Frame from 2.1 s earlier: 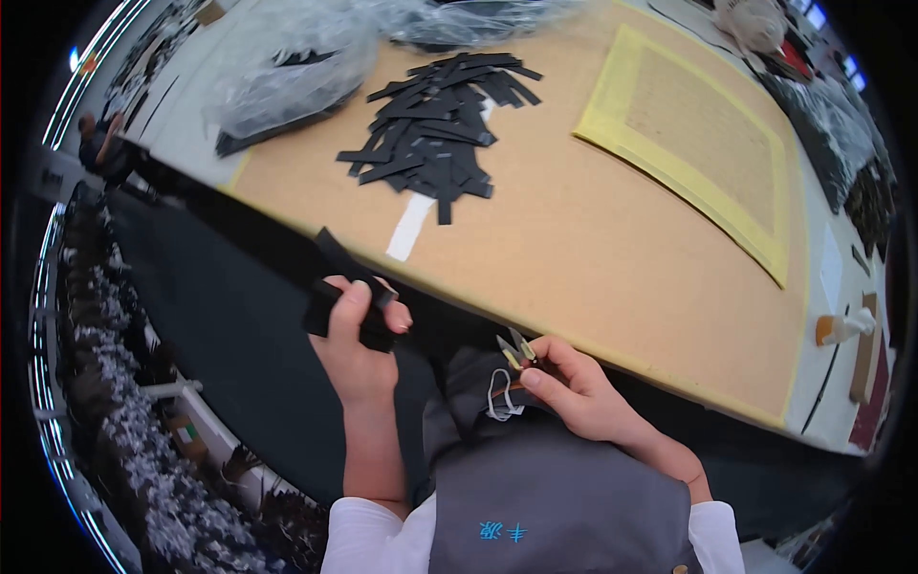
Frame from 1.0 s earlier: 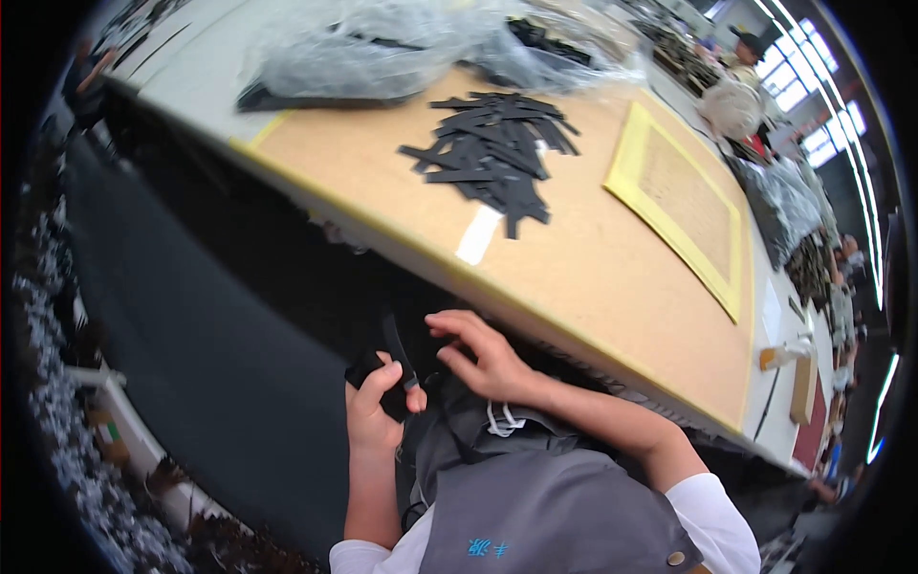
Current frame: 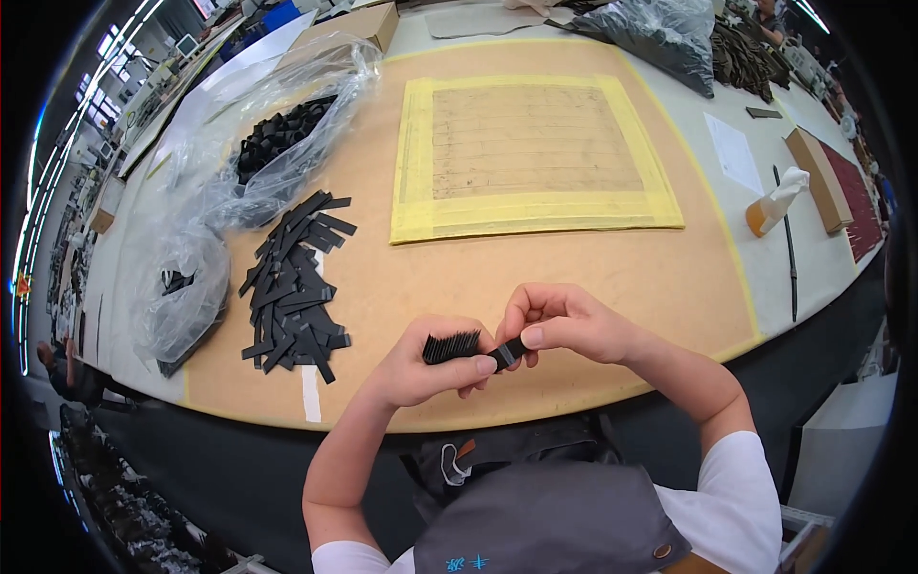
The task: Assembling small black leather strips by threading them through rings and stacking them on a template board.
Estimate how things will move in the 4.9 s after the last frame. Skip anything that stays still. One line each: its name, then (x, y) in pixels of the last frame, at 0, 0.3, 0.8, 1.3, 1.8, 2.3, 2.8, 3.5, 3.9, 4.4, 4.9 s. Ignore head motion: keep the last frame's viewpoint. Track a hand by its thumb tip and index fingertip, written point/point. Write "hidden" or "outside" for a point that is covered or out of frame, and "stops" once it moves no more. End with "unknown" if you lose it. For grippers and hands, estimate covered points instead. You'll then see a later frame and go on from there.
bundle of black leather strips: (450, 347) (460, 308) (458, 312) (442, 317) (466, 327) (465, 324) (466, 325) (477, 329) (481, 344) (484, 344) (471, 334)
black leather loop strip: (506, 353) (503, 315) (498, 317) (502, 317) (504, 330) (503, 327) (503, 326) (507, 320) (509, 334) (511, 333) (502, 330)
left hand: (492, 359)/(499, 359) (490, 321)/(488, 317) (488, 319)/(490, 309) (477, 320)/(479, 308) (494, 332)/(496, 323) (492, 329)/(496, 320) (493, 329)/(496, 320) (508, 336)/(501, 314) (511, 348)/(509, 322) (511, 347)/(511, 321) (497, 343)/(499, 309)
right hand: (519, 340)/(511, 335) (511, 317)/(517, 315) (511, 314)/(517, 310) (528, 303)/(505, 305) (518, 325)/(520, 322) (516, 320)/(524, 309) (515, 319)/(527, 308) (519, 317)/(532, 304) (515, 332)/(520, 313) (515, 327)/(526, 304) (511, 339)/(516, 343)

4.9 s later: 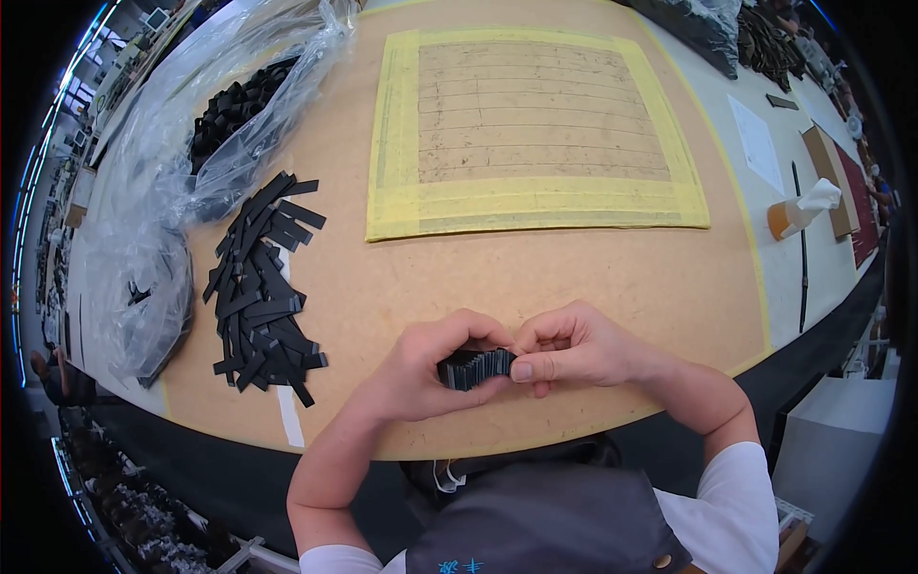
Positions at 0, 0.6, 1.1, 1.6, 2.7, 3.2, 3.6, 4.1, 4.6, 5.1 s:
bundle of black leather strips: (472, 369) (459, 338) (493, 353) (467, 360) (468, 339) (462, 337) (460, 340) (463, 338) (473, 353) (457, 340)
black leather loop strip: (509, 363) (516, 339) (519, 343) (529, 354) (513, 338) (513, 319) (513, 310) (515, 338) (534, 346) (512, 314)
left hand: (503, 377)/(506, 339) (504, 353)/(507, 328) (533, 360)/(518, 319) (510, 368)/(510, 342) (501, 334)/(498, 326) (503, 338)/(496, 337) (499, 334)/(492, 331) (506, 341)/(508, 323) (518, 371)/(513, 354) (506, 340)/(492, 333)
right hand: (520, 376)/(525, 376) (522, 355)/(518, 363) (528, 330)/(525, 349) (549, 350)/(540, 344) (531, 343)/(526, 344) (533, 323)/(528, 327) (528, 335)/(515, 320) (528, 350)/(528, 357) (535, 332)/(535, 330) (536, 324)/(527, 325)

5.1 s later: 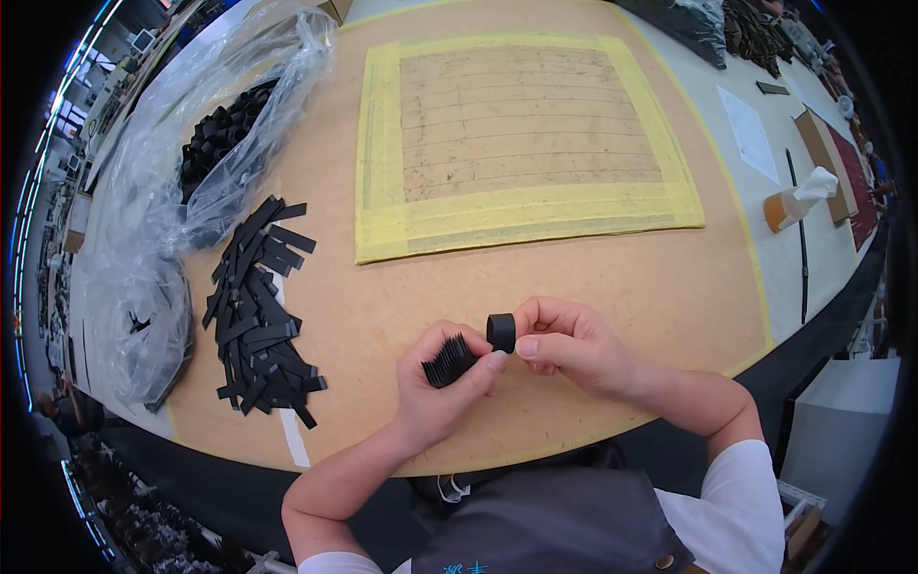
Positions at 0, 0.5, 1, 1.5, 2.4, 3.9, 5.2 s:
bundle of black leather strips: (448, 362) (451, 357) (457, 353) (453, 363) (454, 381) (455, 353) (420, 309)
black leather loop strip: (501, 333) (501, 341) (505, 331) (504, 335) (512, 369) (499, 342) (512, 297)
left hand: (496, 359)/(482, 353) (492, 350)/(488, 354) (504, 358)/(495, 347) (499, 361)/(491, 356) (497, 383)/(494, 357) (501, 355)/(484, 360) (469, 300)/(467, 291)
right hand: (524, 343)/(516, 343) (520, 353)/(516, 350) (525, 328)/(522, 339) (525, 342)/(516, 342) (528, 382)/(513, 350) (514, 356)/(505, 314) (527, 301)/(534, 302)

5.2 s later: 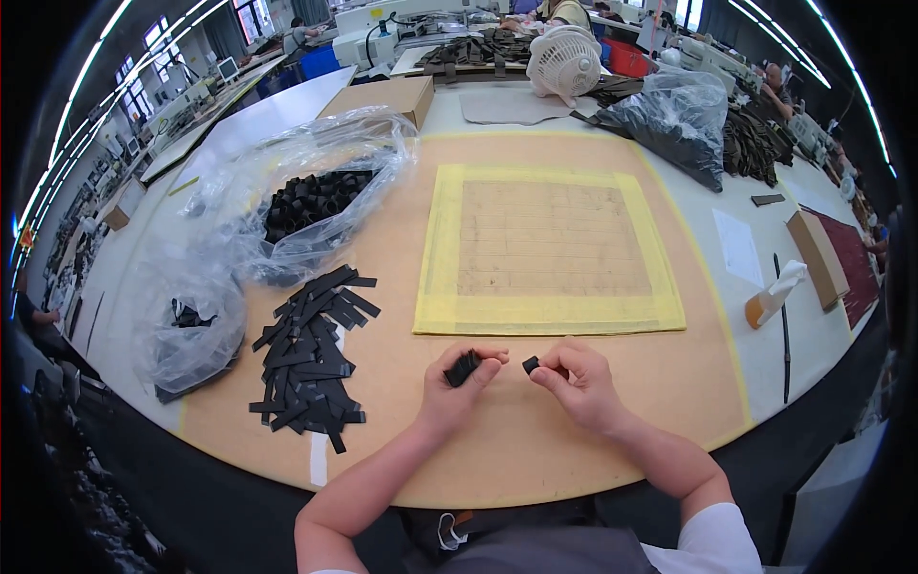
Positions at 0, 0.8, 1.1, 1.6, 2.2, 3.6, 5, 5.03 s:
bundle of black leather strips: (462, 369) (477, 388) (479, 377) (481, 370) (470, 358) (474, 394) (475, 410) (475, 411)
black leather loop strip: (531, 364) (525, 410) (523, 426) stops
black leather loop strip: hidden hidden hidden hidden (518, 361) (519, 409) (512, 416) (512, 417)
left hand: (499, 367)/(498, 361) (513, 403)/(523, 369) (506, 385)/(511, 348) (507, 374)/(510, 347) (497, 358)/(499, 355) (508, 405)/(510, 397) (501, 419)/(503, 410) (501, 419)/(503, 411)
right hand: (540, 373)/(545, 375) (491, 406)/(474, 386) (492, 397)/(473, 379) (504, 381)/(500, 362) (525, 366)/(520, 361) (533, 405)/(540, 403) (530, 415)/(529, 416) (529, 416)/(529, 416)

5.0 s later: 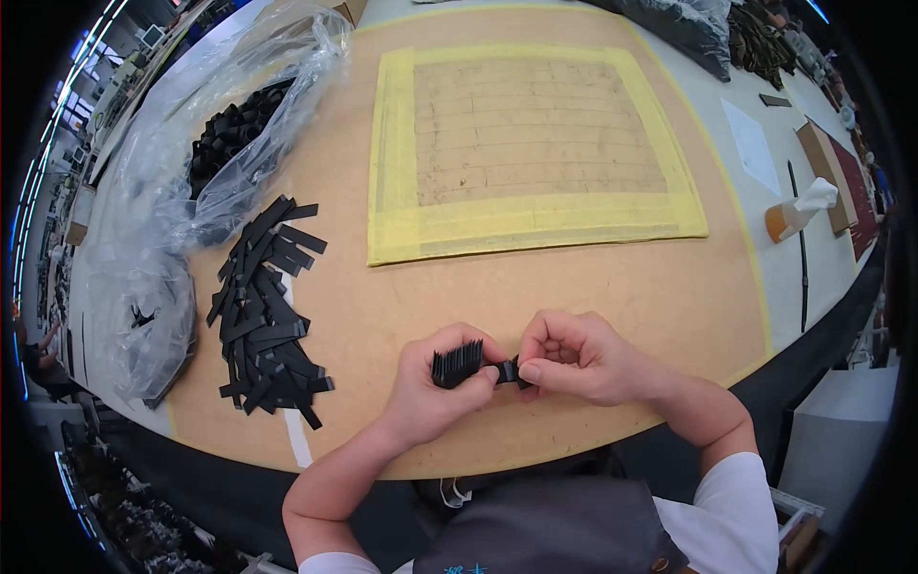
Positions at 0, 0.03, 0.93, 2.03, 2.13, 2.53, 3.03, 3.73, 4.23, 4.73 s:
bundle of black leather strips: (458, 364) (458, 366) (463, 362) (460, 375) (461, 375) (478, 386) (466, 371) (453, 358) (424, 328) (438, 302)
black leather loop strip: (506, 370) (506, 372) (511, 371) (514, 371) (514, 372) (512, 381) (515, 339) (507, 327) (517, 312) (526, 356)
left hand: (493, 373)/(494, 360) (493, 373)/(495, 361) (498, 374)/(499, 362) (500, 389)/(496, 362) (502, 393)/(498, 366) (516, 410)/(519, 391) (514, 371)/(504, 367) (503, 357)/(495, 347) (477, 314)/(474, 305) (468, 294)/(469, 271)
right hand: (531, 373)/(529, 371) (530, 373)/(530, 370) (523, 366)/(528, 359) (527, 387)/(521, 378) (526, 389)/(526, 382) (519, 397)/(554, 394) (524, 354)/(529, 344) (536, 330)/(520, 335) (537, 323)/(537, 316) unknown

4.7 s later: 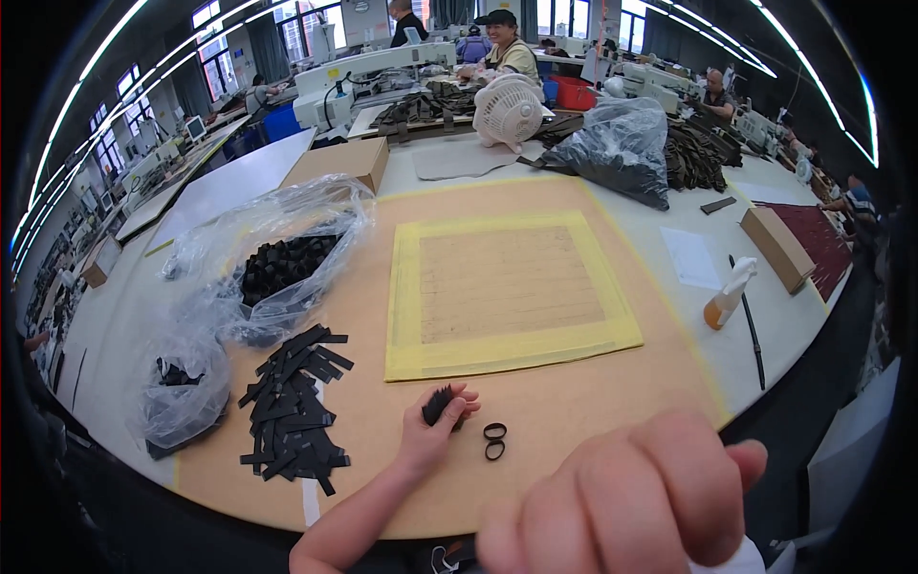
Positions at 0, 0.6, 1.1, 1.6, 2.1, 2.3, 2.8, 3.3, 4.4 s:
bundle of black leather strips: (439, 406) (440, 404) (451, 409) (436, 407) (426, 409) (429, 410) (444, 436) (446, 440) (432, 436)
black leather loop strip: hidden hidden hidden hidden (474, 412) (467, 418) (481, 445) (478, 437) (483, 437)
left hand: (460, 400)/(461, 387) (460, 402)/(464, 388) (471, 407)/(477, 394) (458, 399)/(464, 379) (450, 404)/(452, 400) (455, 412)/(460, 406) (470, 443)/(478, 444) (474, 446)/(473, 435) (460, 439)/(460, 427)

